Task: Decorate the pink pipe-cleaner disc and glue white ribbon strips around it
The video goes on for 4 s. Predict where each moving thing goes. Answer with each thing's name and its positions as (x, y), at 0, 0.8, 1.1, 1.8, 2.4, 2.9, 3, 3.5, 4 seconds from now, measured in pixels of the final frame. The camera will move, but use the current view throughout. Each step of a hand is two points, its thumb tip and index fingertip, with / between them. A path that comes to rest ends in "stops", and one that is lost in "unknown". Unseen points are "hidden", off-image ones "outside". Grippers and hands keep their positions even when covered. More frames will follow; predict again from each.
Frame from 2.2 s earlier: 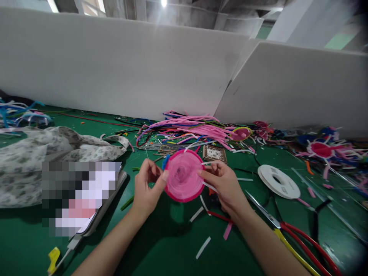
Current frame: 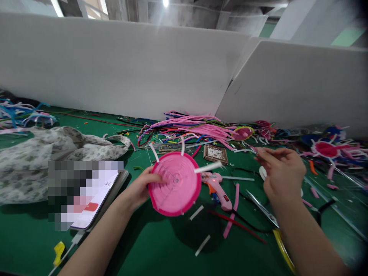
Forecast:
pink pipe-cleaner disc: (175, 183) (177, 162) (178, 164) (178, 165) (172, 162) (173, 164) stops
pink hot glue gun: (215, 184) (215, 184) (215, 184) (215, 184) (213, 178) (222, 172) stops
white ribbon strip: hidden (176, 202) (160, 203) (163, 196) (157, 204) (159, 208) stops
left hand: (167, 181)/(168, 170) (162, 159)/(181, 175) (164, 159)/(170, 176) (164, 159)/(175, 172) (161, 159)/(169, 175) (165, 162)/(169, 173) (165, 162)/(170, 174) (165, 161)/(171, 176) (164, 161)/(171, 180)
right hand: (256, 148)/(275, 152) (192, 166)/(205, 166) (258, 145)/(279, 150) unknown

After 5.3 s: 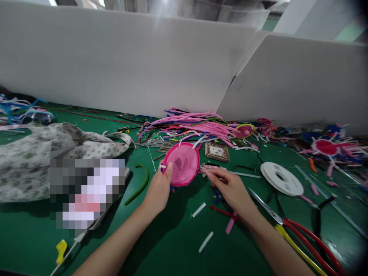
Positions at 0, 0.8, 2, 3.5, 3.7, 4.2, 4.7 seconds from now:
pink pipe-cleaner disc: (181, 164) (186, 168) (188, 170) (189, 171) (189, 172) (181, 165) (174, 161)
white ribbon strip: (202, 172) (204, 175) (207, 177) (211, 180) (212, 181) (206, 172) (201, 164)
left hand: (173, 163)/(175, 178) (176, 168)/(174, 186) (177, 168)/(174, 187) (179, 171)/(170, 187) (179, 170)/(173, 187) (169, 162)/(172, 178) (161, 158)/(170, 176)
right hand: (206, 173)/(202, 172) (203, 175)/(203, 178) (206, 177)/(207, 178) (212, 173)/(214, 171) (214, 171)/(215, 170) (226, 168)/(230, 165) (216, 173)/(214, 170)

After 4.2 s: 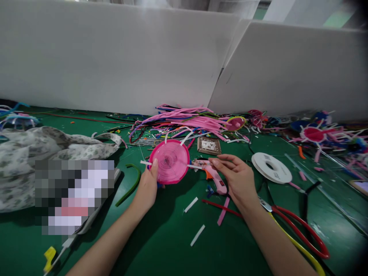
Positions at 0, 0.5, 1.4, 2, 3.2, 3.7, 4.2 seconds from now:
pink pipe-cleaner disc: (170, 161) (163, 158) (175, 167) (164, 158) (179, 170) stops
white ribbon strip: (195, 166) (190, 159) (203, 172) (186, 154) (196, 179) stops
left hand: (157, 159)/(162, 176) (149, 156)/(160, 173) (162, 162)/(169, 176) (155, 160)/(167, 166) (168, 170)/(160, 187) (167, 170)/(169, 175) (166, 171)/(168, 163)
right hand: (214, 161)/(218, 158) (204, 166)/(203, 164) (194, 174)/(195, 171) (255, 150)/(252, 161) (195, 179)/(198, 165) (194, 179)/(197, 165) (192, 178)/(198, 167)

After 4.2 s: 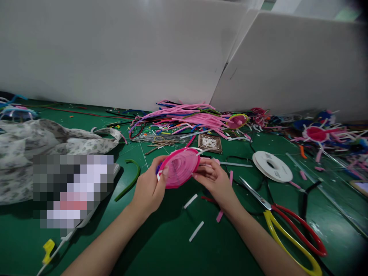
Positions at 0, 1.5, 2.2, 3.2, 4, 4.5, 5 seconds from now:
pink pipe-cleaner disc: (179, 167) (174, 163) (170, 161) (165, 157) (159, 149) stops
white ribbon strip: (195, 174) (197, 173) (196, 161) hidden (184, 139) (190, 149) (183, 145)
left hand: (167, 167)/(169, 159) (161, 158)/(164, 168) (158, 157)/(161, 169) (156, 159)/(167, 165) (152, 155)/(157, 159) (158, 158)/(157, 156) (162, 160)/(155, 150)
right hand: (193, 175)/(198, 164) (200, 167)/(203, 161) (209, 162)/(212, 161) (202, 164)/(197, 164) (200, 207)/(186, 195) (209, 179)/(210, 178) (204, 170)/(216, 171)

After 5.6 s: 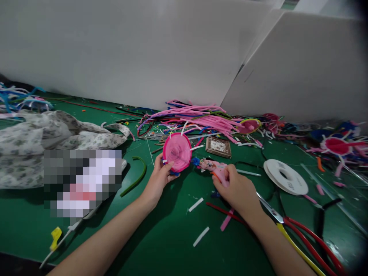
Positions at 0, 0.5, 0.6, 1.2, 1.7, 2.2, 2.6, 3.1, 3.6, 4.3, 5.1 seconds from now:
pink pipe-cleaner disc: (177, 152) (177, 152) (177, 152) (175, 149) (175, 149) (178, 149) (180, 150) (184, 152) (179, 152) (173, 148) (167, 148)
pink hot glue gun: (218, 169) (218, 170) (218, 170) (219, 171) (214, 174) (212, 174) (211, 175) (210, 174) (212, 174) (214, 173) (219, 168)
white ribbon strip: (197, 147) (197, 145) (197, 145) (197, 141) (193, 139) (194, 140) (195, 143) (192, 141) (200, 146) (195, 136) (191, 130)
right hand: (216, 176)/(225, 177) (216, 177)/(223, 176) (216, 177)/(222, 176) (217, 177)/(225, 178) (211, 181)/(221, 183) (210, 181)/(218, 181) (210, 182)/(218, 184) (210, 182)/(218, 186) (211, 181)/(218, 186) (210, 180)/(220, 180) (201, 196)/(200, 194)

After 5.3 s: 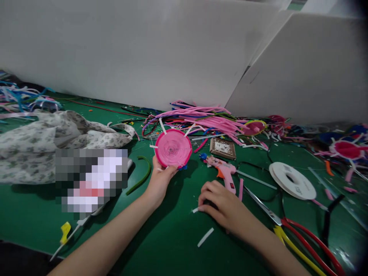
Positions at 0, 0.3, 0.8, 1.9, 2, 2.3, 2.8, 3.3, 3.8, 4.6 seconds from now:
pink pipe-cleaner disc: (173, 149) (175, 150) (175, 150) (173, 151) (173, 151) (170, 149) (170, 150) (175, 150) (181, 153) (181, 153)
white ribbon strip: (197, 209) (197, 201) (192, 173) (184, 172) (184, 173) (184, 173) (185, 175) (187, 177) (191, 182) (191, 182)
white ribbon strip: (205, 237) (205, 237) (205, 237) (205, 237) (205, 237) (205, 237) (201, 241) (204, 161) stops
white ribbon strip: (194, 130) (196, 130) (196, 131) (194, 129) (194, 129) (187, 129) (188, 128) (197, 131) (206, 138) (206, 138)
left hand: (179, 165)/(167, 154) (179, 167)/(168, 155) (180, 168)/(167, 153) (181, 167)/(165, 150) (181, 167)/(165, 150) (180, 166)/(163, 150) (180, 166)/(161, 149) (182, 167)/(167, 150) (188, 170)/(172, 151) (188, 171)/(171, 152)
right hand: (200, 205)/(200, 208) (203, 197)/(202, 205) (194, 173)/(202, 173) (186, 170)/(195, 173) (185, 170)/(194, 173) (199, 187)/(201, 188) (206, 231)/(204, 241) (206, 161)/(209, 156) (204, 158)/(211, 155) (207, 161)/(215, 157)

